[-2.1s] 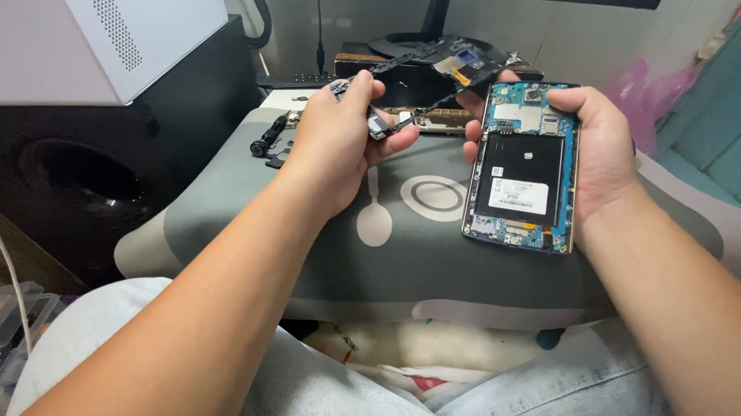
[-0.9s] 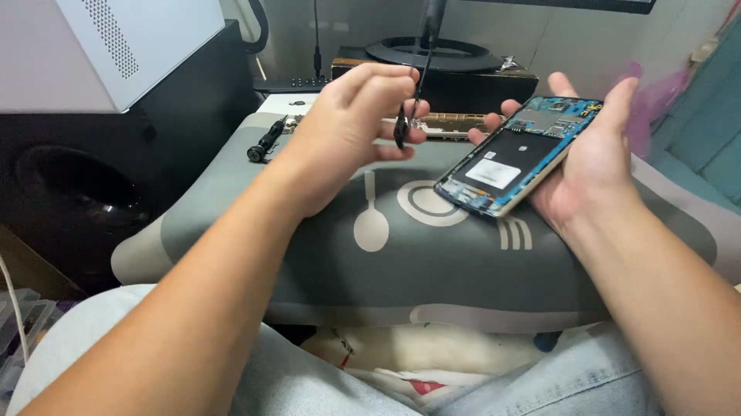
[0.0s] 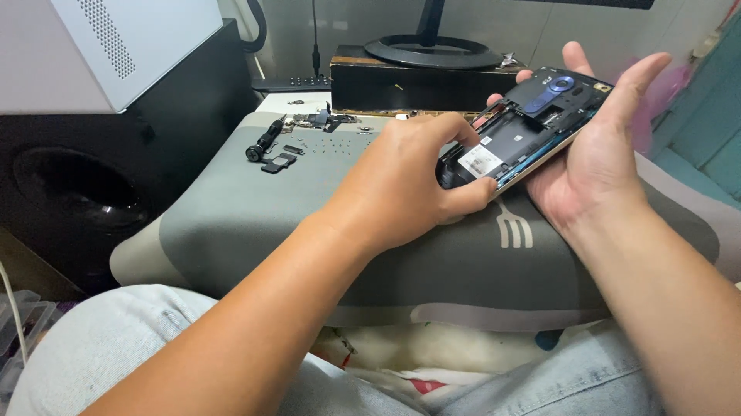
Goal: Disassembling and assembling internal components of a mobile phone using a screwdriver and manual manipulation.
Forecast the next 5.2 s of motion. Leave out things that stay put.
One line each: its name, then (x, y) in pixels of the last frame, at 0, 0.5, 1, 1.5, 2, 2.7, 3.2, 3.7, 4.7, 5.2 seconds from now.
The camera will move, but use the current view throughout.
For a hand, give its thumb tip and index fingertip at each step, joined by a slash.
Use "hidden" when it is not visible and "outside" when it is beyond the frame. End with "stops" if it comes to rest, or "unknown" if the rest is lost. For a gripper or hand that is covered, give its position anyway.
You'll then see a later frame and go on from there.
black plastic phone midframe: (523, 125) (516, 126) (508, 133) (512, 138) (498, 131) (487, 122) (409, 71) (355, 47) (393, 56) (435, 87)
opened smartphone with blue circuit board: (523, 136) (516, 136) (508, 139) (510, 143) (495, 136) (483, 126) (408, 74) (355, 51) (392, 61) (433, 93)
gold phone rear housing: (463, 117) (463, 117) (463, 117) (463, 117) (463, 117) (463, 117) (463, 117) (452, 121) (492, 179) (495, 182)
white phone screen assembly: (445, 134) (445, 134) (445, 134) (445, 134) (445, 134) (445, 134) (445, 134) (449, 130) (491, 192) (503, 207)
left hand: (489, 188)/(471, 156) (479, 191)/(471, 147) (475, 192)/(467, 142) (481, 203)/(468, 152) (453, 202)/(460, 139) (447, 189)/(447, 123) (403, 124)/(376, 92) (362, 95)/(331, 69) (385, 114)/(360, 79) (409, 156)/(396, 91)
right hand: (667, 58)/(566, 45) (642, 52)/(555, 51) (562, 80)/(549, 61) (566, 97)/(550, 71) (553, 89)/(546, 73) (569, 59)/(508, 69) (479, 106)/(474, 96) (477, 134)/(455, 120) (528, 192)/(535, 190) (524, 186)/(537, 147)

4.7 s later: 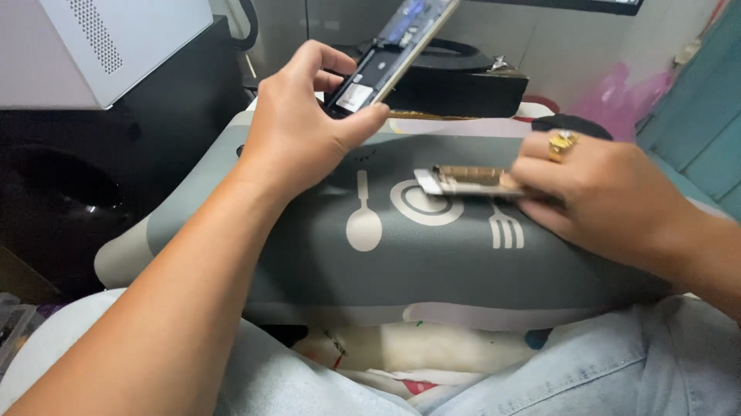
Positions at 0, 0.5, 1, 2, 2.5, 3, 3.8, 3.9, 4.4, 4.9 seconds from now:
black plastic phone midframe: (389, 55) (432, 86) (466, 119) (443, 123) (453, 129) stops
opened smartphone with blue circuit board: (388, 60) (430, 92) (462, 122) (441, 125) (447, 130) stops
white phone screen assembly: (484, 191) (496, 207) (496, 199) (496, 199) (496, 199) (493, 194) (482, 136) (472, 150) (517, 102) (527, 125)
left hand: (380, 114)/(355, 78) (404, 156)/(390, 90) (431, 178)/(434, 95) (374, 82)/(373, 72) (408, 131)/(419, 138) (400, 126)/(412, 133) (428, 106)/(432, 83) (422, 97)/(431, 75) (509, 153)/(482, 98) (495, 192)/(486, 156)
right hand: (519, 191)/(526, 190) (516, 186)/(528, 147) (459, 176)/(430, 101) (448, 140)/(439, 118) (494, 167)/(482, 159) (515, 227)/(489, 193) (509, 103)/(477, 115) (502, 77)/(422, 141) (566, 44)/(487, 63) (606, 56)/(589, 36)

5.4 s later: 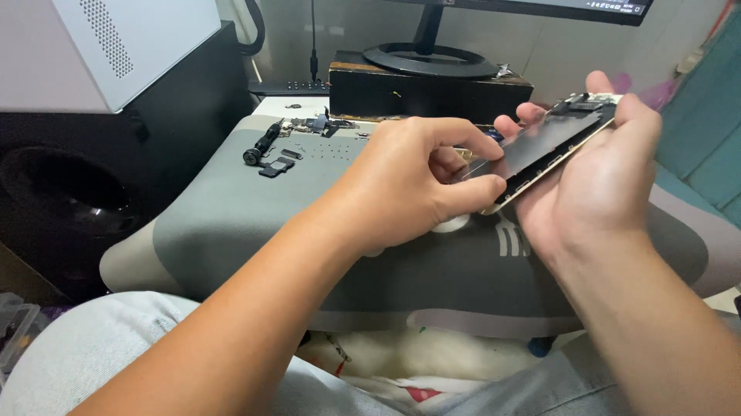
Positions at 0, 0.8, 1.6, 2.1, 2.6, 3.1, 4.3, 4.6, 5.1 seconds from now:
white phone screen assembly: (536, 150) (531, 152) (532, 147) (537, 147) (491, 123) (491, 120) (500, 136) (499, 135) (492, 140)
left hand: (495, 185)/(497, 175) (494, 183)/(494, 178) (500, 185)/(502, 177) (503, 195)/(511, 166) (439, 124)/(440, 82) (438, 121)/(441, 103) (427, 124)/(437, 137) (425, 135)/(434, 139) (417, 145)/(415, 154)
right hand: (620, 104)/(589, 74) (613, 105)/(579, 69) (609, 94)/(577, 65) (589, 103)/(579, 60) (533, 90)/(561, 67) (547, 85)/(560, 75) (551, 94)/(556, 89) (548, 93)/(552, 88) (539, 98)/(542, 92)

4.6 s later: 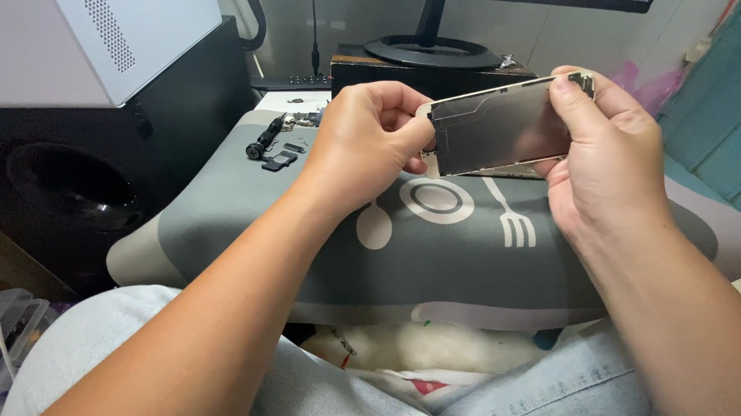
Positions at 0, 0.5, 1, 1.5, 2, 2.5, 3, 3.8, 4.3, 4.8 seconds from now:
white phone screen assembly: (504, 125) (497, 130) (493, 142) (487, 153) (489, 185) (493, 183) (495, 188) (497, 190) (498, 210) (495, 208)
black precision screwdriver: (269, 135) (269, 135) (269, 135) (269, 135) (267, 134) (275, 50) (275, 81) (306, 94) (395, 88) (400, 94)
left hand: (428, 125)/(438, 130) (421, 136)/(419, 145) (385, 83)/(388, 65) (268, 64)/(266, 80) (282, 117)/(239, 129) (263, 20)/(265, 22) (259, 43)/(264, 67) (296, 58)/(302, 80) (367, 50)/(383, 73) (376, 57)/(390, 79)
right hand: (554, 81)/(557, 76) (545, 86)/(548, 80) (536, 103)/(538, 91) (528, 105)/(530, 97) (498, 121)/(488, 112) (501, 118)/(489, 109) (494, 121)/(478, 112) (495, 111)/(487, 108) (459, 137)/(458, 127) (461, 135)/(464, 131)

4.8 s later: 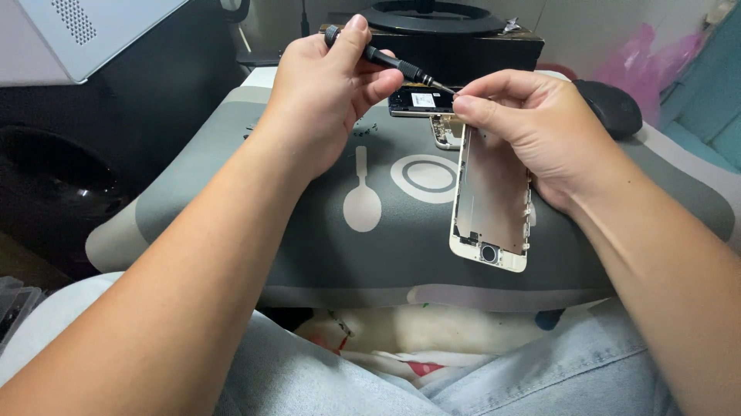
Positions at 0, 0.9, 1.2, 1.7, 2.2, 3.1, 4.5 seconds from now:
black precision screwdriver: (386, 59) (388, 59) (390, 59) (390, 59) (390, 60) (394, 60) (389, 89)
left hand: (361, 20)/(378, 45) (361, 17)/(381, 45) (364, 17)/(386, 44) (365, 18)/(385, 45) (366, 21)/(383, 45) (371, 13)/(387, 44) (392, 56)/(382, 82)
right hand: (456, 106)/(460, 101) (455, 108)/(461, 104) (454, 110)/(459, 104) (454, 111)/(457, 104) (453, 112)/(455, 101) (474, 106)/(460, 90) (466, 117)/(454, 101)

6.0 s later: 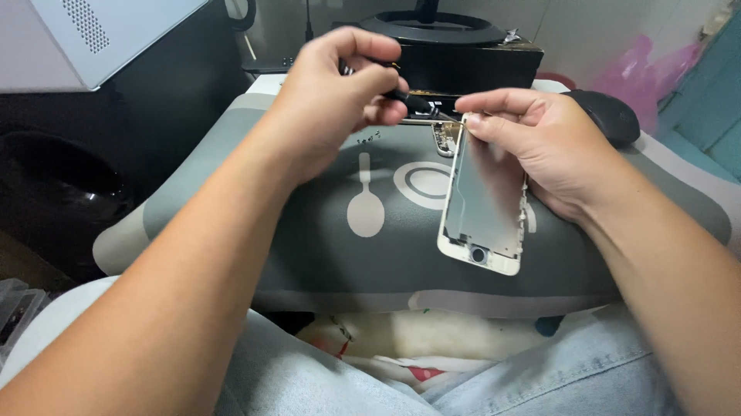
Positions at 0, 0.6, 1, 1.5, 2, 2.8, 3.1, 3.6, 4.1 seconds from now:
white phone screen assembly: (485, 194) (495, 153) (511, 159) (497, 168) (497, 169) (497, 168) (497, 169) (497, 169) (515, 151)
black precision screwdriver: (399, 95) (288, 84) (289, 87) (389, 79) (395, 83) (400, 88) (400, 88) (402, 90) (398, 71)
left hand: (390, 77)/(396, 57) (271, 65)/(276, 45) (271, 72)/(279, 49) (375, 64)/(373, 37) (382, 68)/(382, 40) (387, 71)/(389, 46) (390, 71)/(389, 45) (388, 71)/(389, 46) (378, 54)/(376, 32)
right hand: (469, 124)/(457, 107) (501, 94)/(517, 69) (502, 110)/(497, 102) (465, 118)/(467, 112) (464, 114)/(465, 116) (464, 118)/(471, 118) (465, 120)/(475, 117) (463, 119)/(474, 118) (498, 104)/(522, 93)

